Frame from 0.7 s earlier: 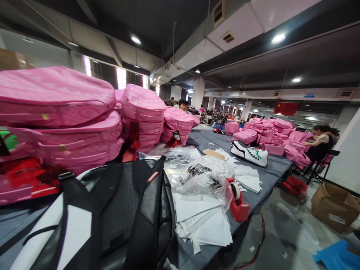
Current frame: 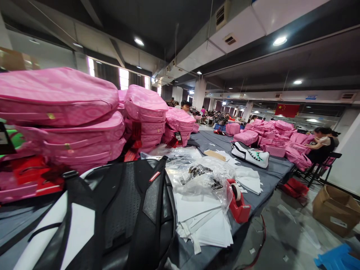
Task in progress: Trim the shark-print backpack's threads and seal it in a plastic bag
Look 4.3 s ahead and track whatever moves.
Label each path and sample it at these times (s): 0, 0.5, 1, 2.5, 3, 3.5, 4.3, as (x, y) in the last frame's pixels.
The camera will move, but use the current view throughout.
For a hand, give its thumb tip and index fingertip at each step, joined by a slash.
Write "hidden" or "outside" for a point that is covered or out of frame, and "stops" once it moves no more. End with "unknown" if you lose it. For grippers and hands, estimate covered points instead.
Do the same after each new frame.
black and white shark-print backpack: (107, 218) (107, 218) (107, 218) (125, 167) (118, 224) (110, 229) (110, 229)
translucent white wrapping sheet: hidden hidden outside (176, 129) hidden hidden hidden

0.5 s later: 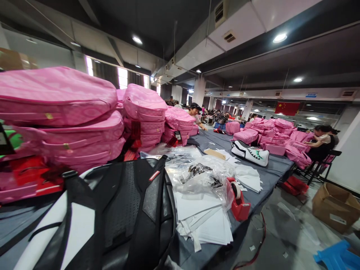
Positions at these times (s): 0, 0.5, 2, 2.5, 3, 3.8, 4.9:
black and white shark-print backpack: (107, 218) (107, 218) (124, 165) (119, 221) (113, 226) stops
translucent white wrapping sheet: hidden (178, 269) (175, 127) hidden hidden hidden hidden

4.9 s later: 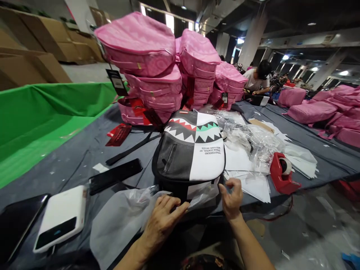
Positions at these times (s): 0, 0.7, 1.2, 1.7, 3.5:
translucent grey-white wrapping sheet: (200, 197) (191, 205) (190, 209) (189, 209) (199, 212)
left hand: (182, 205)/(189, 205) (178, 203)/(178, 199) (170, 205)/(176, 203) (168, 203)/(171, 205) unknown
right hand: (221, 187)/(224, 188) (201, 208)/(205, 202) (200, 212)/(205, 203) unknown

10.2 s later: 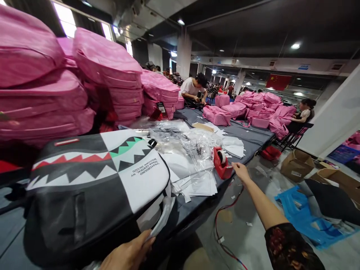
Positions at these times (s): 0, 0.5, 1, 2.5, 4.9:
black and white shark-print backpack: (98, 187) (98, 187) (98, 187) (98, 187) (94, 232)
translucent grey-white wrapping sheet: hidden (162, 220) (160, 224) (162, 209) outside
piece of clear tape: (229, 166) (231, 170) (166, 255) hidden hidden
right hand: (231, 161)/(232, 166) (231, 164)/(233, 170) (166, 243)/(169, 251) unknown

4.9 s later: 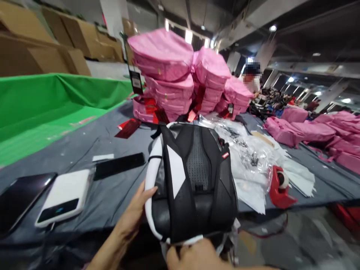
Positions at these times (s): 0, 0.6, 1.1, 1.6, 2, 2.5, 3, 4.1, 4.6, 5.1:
black and white shark-print backpack: (191, 180) (188, 184) (185, 161) (184, 160) (185, 159) (192, 163) (199, 167) (189, 172) (186, 169) (189, 166)
left hand: (159, 185)/(157, 176) (180, 126)/(170, 119) unknown
right hand: outside/(168, 258) (190, 215)/(185, 200) (191, 174)/(186, 168) (148, 133)/(152, 140) (161, 126)/(155, 122) (179, 203)/(177, 203) (225, 133)/(227, 141) (222, 120)/(223, 123) (198, 134)/(204, 128) (198, 142)/(202, 137)

